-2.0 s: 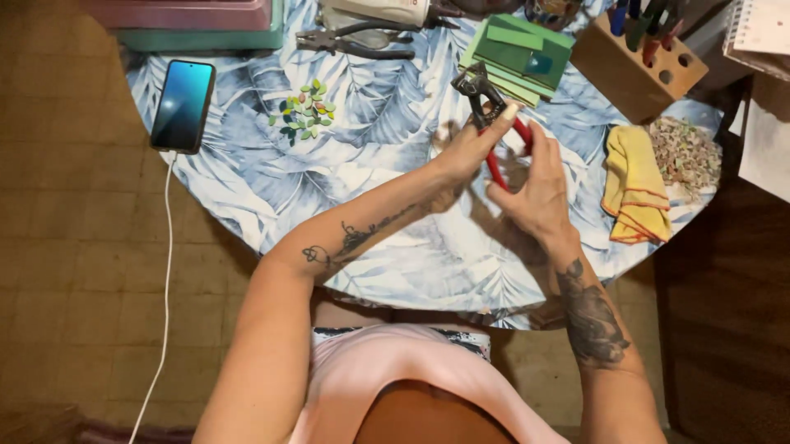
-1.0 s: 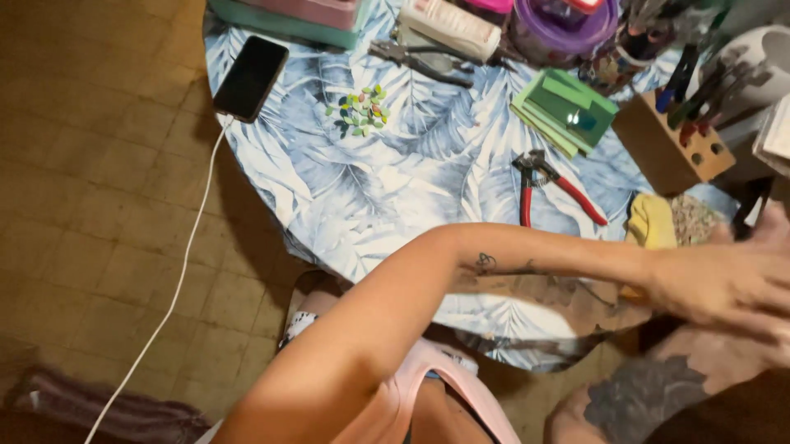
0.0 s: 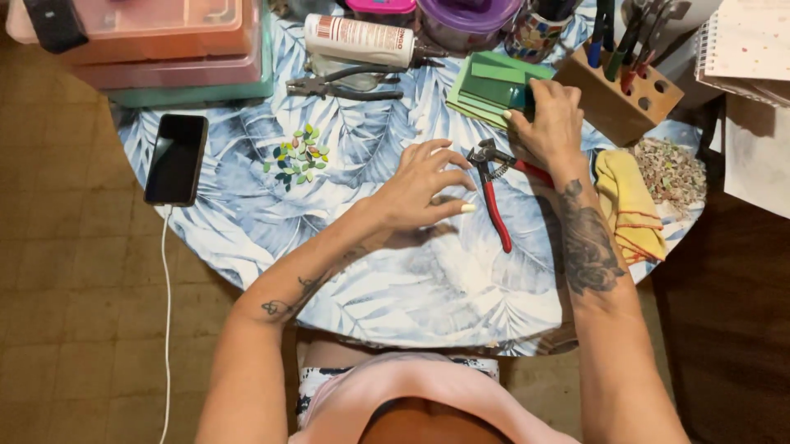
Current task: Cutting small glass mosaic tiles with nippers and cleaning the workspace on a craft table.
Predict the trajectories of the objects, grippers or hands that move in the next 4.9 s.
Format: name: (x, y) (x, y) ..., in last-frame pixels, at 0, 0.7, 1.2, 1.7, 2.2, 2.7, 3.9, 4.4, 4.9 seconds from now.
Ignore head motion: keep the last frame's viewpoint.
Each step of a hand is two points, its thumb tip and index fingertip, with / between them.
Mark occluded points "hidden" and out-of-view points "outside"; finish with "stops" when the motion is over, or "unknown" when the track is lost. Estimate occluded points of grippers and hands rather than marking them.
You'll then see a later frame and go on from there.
red-handled tile nippers: (499, 173) (499, 173) (487, 168) (549, 143) (473, 161) (473, 180) (469, 180) (472, 192) (472, 189)
dark green glass tile: (530, 99) (459, 146) (428, 155) (418, 150) (401, 145) (422, 159) (425, 162) (428, 176) (427, 177)
left hand: (469, 209)/(470, 192) (468, 153)/(469, 140) (436, 176)/(435, 139) (425, 165)/(425, 140) (400, 144)/(400, 132) (423, 158)/(416, 148) (427, 163)/(418, 155) (423, 160)/(445, 155) (423, 160)/(442, 158)
right hand: (510, 112)/(532, 81) (465, 169)/(470, 121) (483, 194)/(501, 193) (561, 166)/(574, 182) (483, 194)/(480, 166) (505, 210)/(496, 174) (501, 206)/(493, 174) (503, 216)/(497, 194) (501, 212)/(497, 193)

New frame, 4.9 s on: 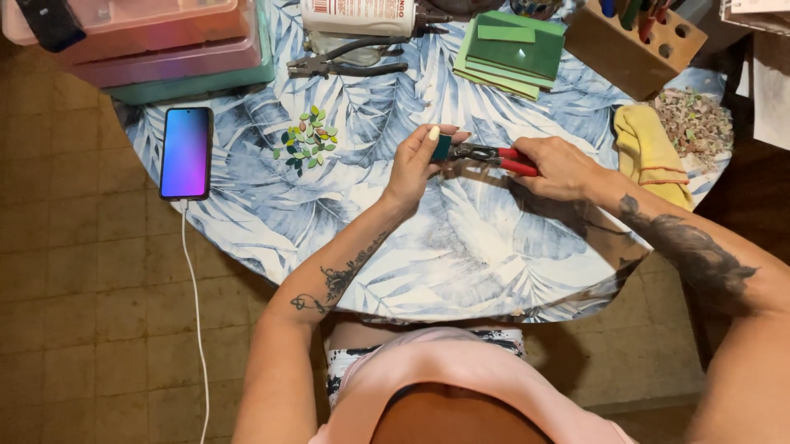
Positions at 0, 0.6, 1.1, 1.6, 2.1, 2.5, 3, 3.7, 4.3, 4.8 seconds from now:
right hand: (518, 179)/(513, 159) (519, 182)/(507, 145) (519, 179)/(506, 148) (519, 179)/(505, 153) (514, 187)/(499, 149) (509, 186)/(497, 148) (509, 185)/(496, 149) (508, 187)/(493, 150) (510, 184)/(497, 164) (508, 189)/(490, 153)

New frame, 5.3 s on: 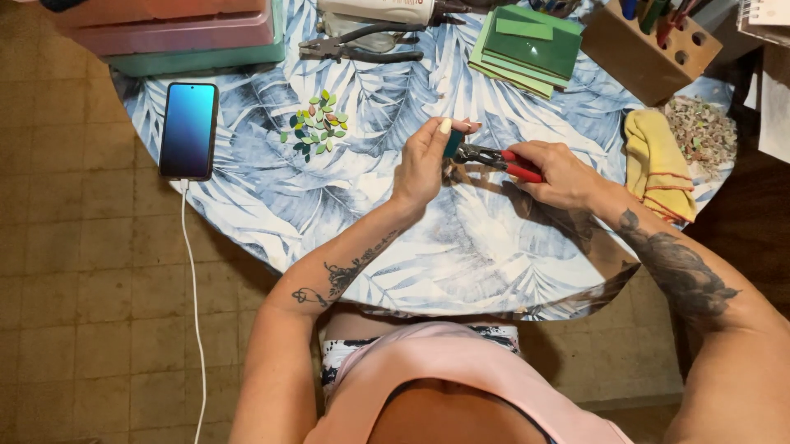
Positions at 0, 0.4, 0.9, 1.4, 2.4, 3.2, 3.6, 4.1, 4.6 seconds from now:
red-handled tile nippers: (495, 158) (495, 154) (530, 26) (530, 41) stops
yellow cloth: (659, 164) (659, 164) (659, 164) (659, 164) (381, 145) (595, 169) (679, 126) (588, 165) (691, 173)
dark green glass tile: (453, 143) (448, 140) (427, 133) hidden hidden hidden hidden (394, 98) (426, 97)
left hand: (446, 122)/(470, 128) (442, 118)/(466, 123) (427, 119)/(424, 110) (380, 75)/(376, 82) (313, 56)/(353, 67) (356, 69)/(389, 84) (362, 70)/(393, 94) (410, 115)/(401, 81) (432, 111)/(432, 98)
right hand: (520, 185)/(504, 154) (521, 178)/(511, 147) (527, 53)/(561, 14) (591, 116)/(628, 86) (376, 179)/(360, 156) (580, 204)/(569, 168) (663, 174)/(648, 130) (589, 199)/(568, 180) (598, 125)/(608, 110)

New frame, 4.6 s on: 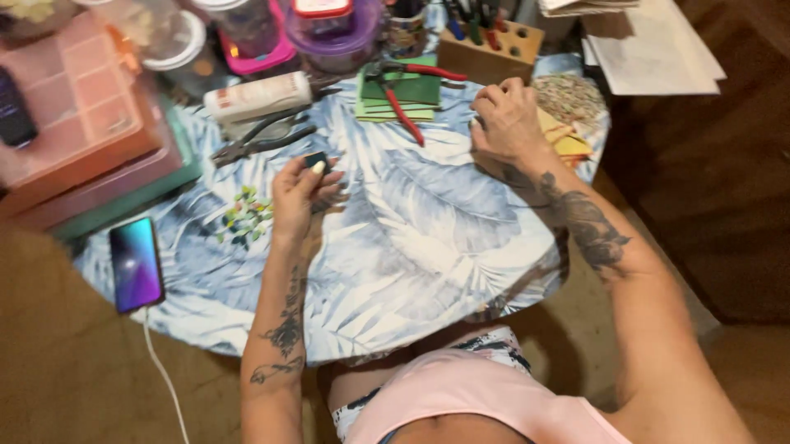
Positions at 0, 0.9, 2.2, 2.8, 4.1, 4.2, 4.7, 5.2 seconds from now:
red-handled tile nippers: (397, 81) (437, 73) (387, 129) (380, 150) (376, 163) (378, 157) (453, 65) (457, 71)
yellow cloth: (558, 136) (540, 134) stops
dark green glass tile: (316, 162) (313, 167) (328, 169) (332, 175) (334, 182) (334, 181) (363, 117) hidden
left hand: (325, 170)/(323, 160) (314, 174)/(311, 163) (321, 174)/(313, 158) (327, 178)/(325, 164) (315, 170)/(342, 166) (318, 170)/(345, 163) (366, 122)/(379, 107) (409, 55)/(406, 49)
right hand: (474, 127)/(476, 113) (443, 110)/(466, 129) (401, 154)/(391, 132) (402, 169)/(388, 144) (405, 168)/(401, 157) (402, 161)/(403, 152) (447, 87)/(457, 86) (453, 87)/(459, 83)

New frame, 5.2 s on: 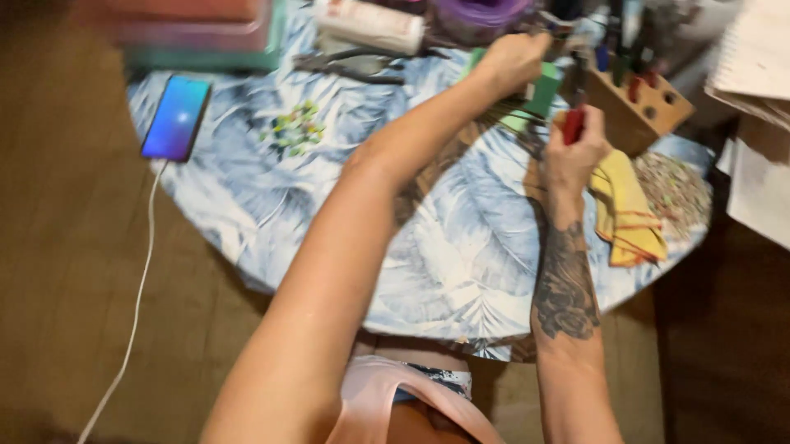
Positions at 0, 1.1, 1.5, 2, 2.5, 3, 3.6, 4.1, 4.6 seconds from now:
red-handled tile nippers: (575, 101) (469, 139) (458, 146) (454, 149) (455, 152) (450, 154) (487, 125) (495, 125) (464, 156)
dark green glass tile: hidden (401, 127) (410, 139) (410, 140) (410, 142) (401, 144) (417, 145) (433, 146) (414, 130)
left hand: (536, 59)/(537, 51) (397, 128)/(397, 112) (399, 134)/(403, 124) (402, 132)/(406, 121) (403, 134)/(407, 124) (383, 125)/(413, 128) (443, 181)/(452, 169) (431, 142)/(429, 122) (408, 126)/(395, 113)
right hand: (563, 115)/(572, 114) (471, 170)/(473, 144) (475, 175)/(476, 145) (473, 179)/(473, 149) (473, 181)/(472, 150) (472, 174)/(474, 161) (500, 153)/(505, 139) (500, 158)/(502, 136) (479, 180)/(477, 152)

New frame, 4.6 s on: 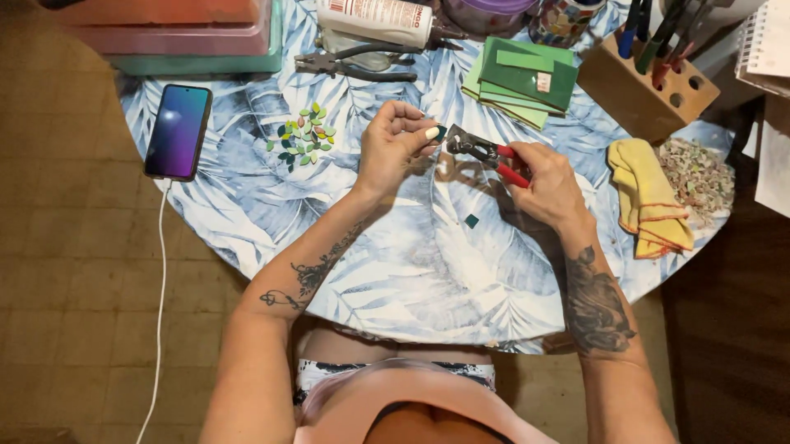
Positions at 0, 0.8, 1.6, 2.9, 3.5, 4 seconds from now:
dark green glass tile: (439, 132) (443, 143) (445, 153) hidden (442, 152) (443, 155)
left hand: (433, 129)/(418, 116) (442, 140)/(431, 129) (443, 151)/(438, 158) (434, 151)/(446, 142) (434, 147)/(439, 156) (437, 150)/(432, 162)
right hand: (506, 179)/(504, 150) (502, 187)/(501, 151) (497, 193)/(493, 165) (498, 196)/(492, 160) (500, 196)/(494, 164) (505, 193)/(496, 168)

